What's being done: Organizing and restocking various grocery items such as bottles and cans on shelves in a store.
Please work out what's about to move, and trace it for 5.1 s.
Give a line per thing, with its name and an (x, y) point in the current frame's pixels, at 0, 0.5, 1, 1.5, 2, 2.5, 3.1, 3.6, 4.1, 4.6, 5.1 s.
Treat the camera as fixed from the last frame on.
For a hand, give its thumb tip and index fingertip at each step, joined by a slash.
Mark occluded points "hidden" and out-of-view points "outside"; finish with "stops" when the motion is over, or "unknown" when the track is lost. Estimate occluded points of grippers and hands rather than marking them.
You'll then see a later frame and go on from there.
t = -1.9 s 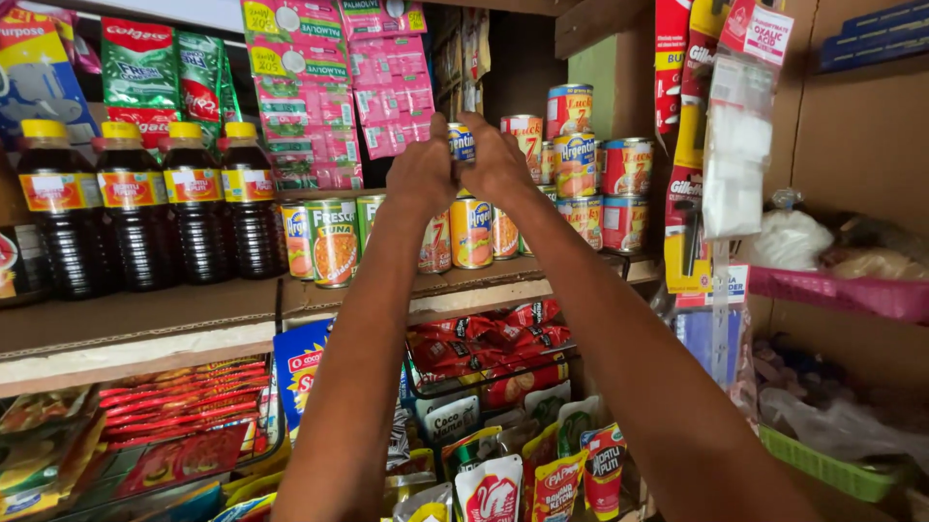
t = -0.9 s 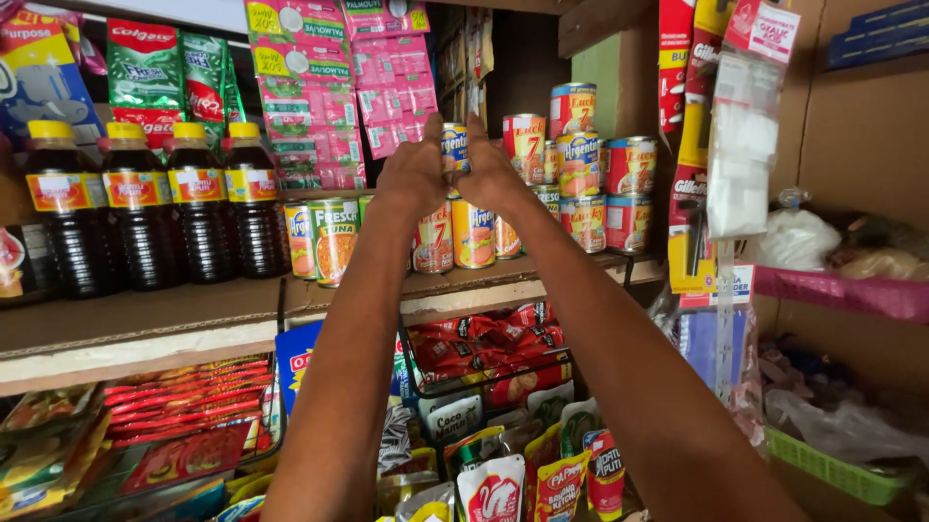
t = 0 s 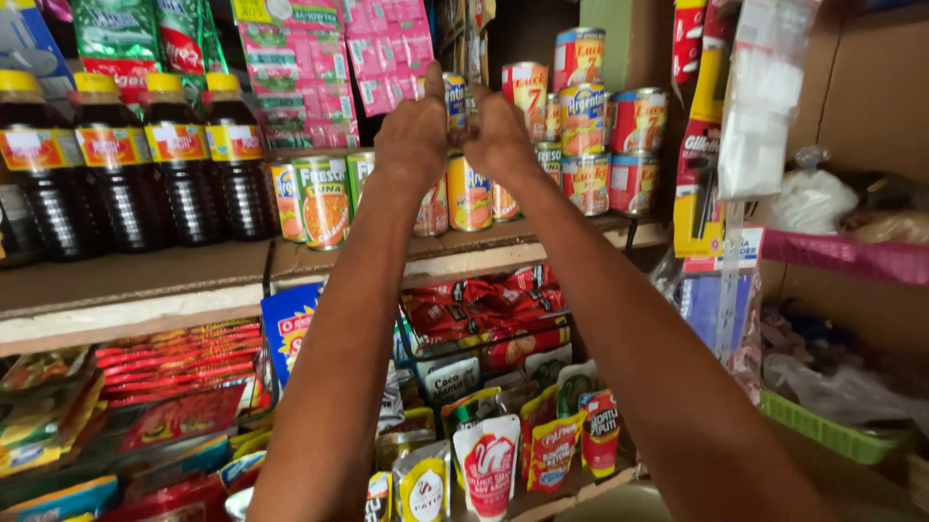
yellow and blue Argentina can: (454, 107) (456, 113) (409, 87) stops
left hand: (461, 137)/(426, 60) (456, 137)/(429, 63) (503, 139)/(502, 81) (634, 269)/(628, 203) (689, 516)/(691, 453) outside outside outside outside outside outside
right hand: (460, 134)/(463, 94) (463, 141)/(467, 94) (499, 141)/(495, 110) (617, 272)/(624, 214) (693, 505)/(689, 463) outside outside outside outside outside outside/(597, 506)

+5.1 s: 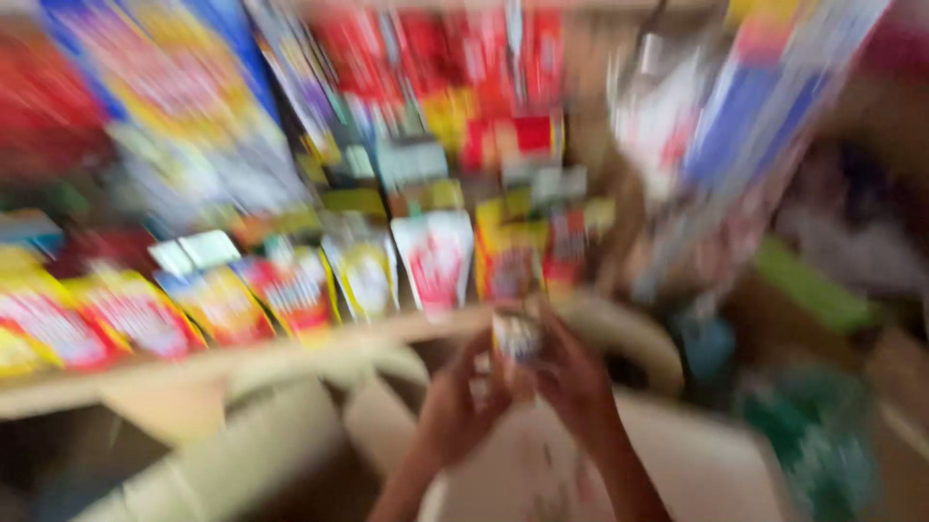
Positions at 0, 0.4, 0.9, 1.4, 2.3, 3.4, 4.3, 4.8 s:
yellow and blue Argentina can: (515, 345) (385, 192) outside outside outside outside stops
left hand: (516, 384)/(496, 327) (419, 241)/(384, 123) outside outside outside outside outside outside
right hand: (527, 371)/(541, 307) (457, 209)/(496, 100) outside outside outside outside outside outside

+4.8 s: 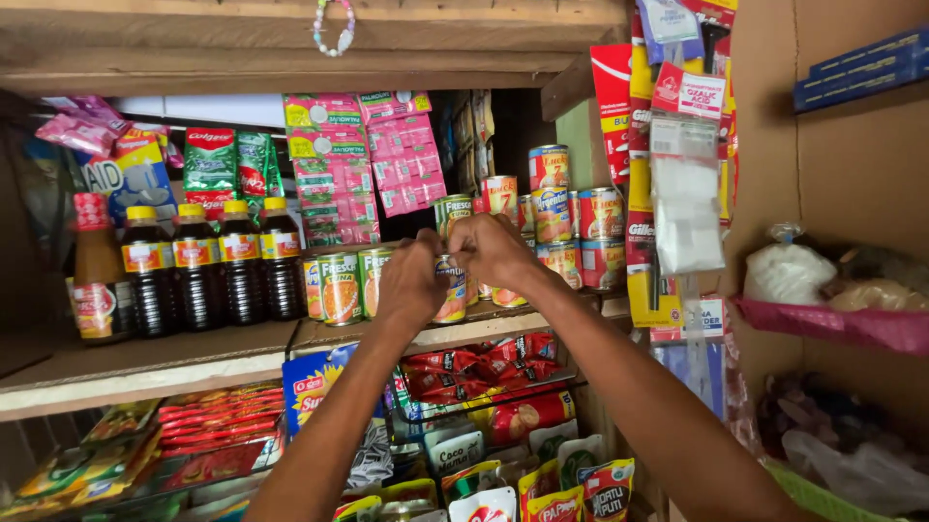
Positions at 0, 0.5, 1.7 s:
red Lucky 7 can: (499, 200) (499, 200) (537, 188)
left hand: (445, 277)/(434, 249) (448, 283)/(435, 251) (521, 272)/(515, 234)
right hand: (455, 258)/(456, 255) (456, 250)/(456, 241) (539, 190)/(545, 150)

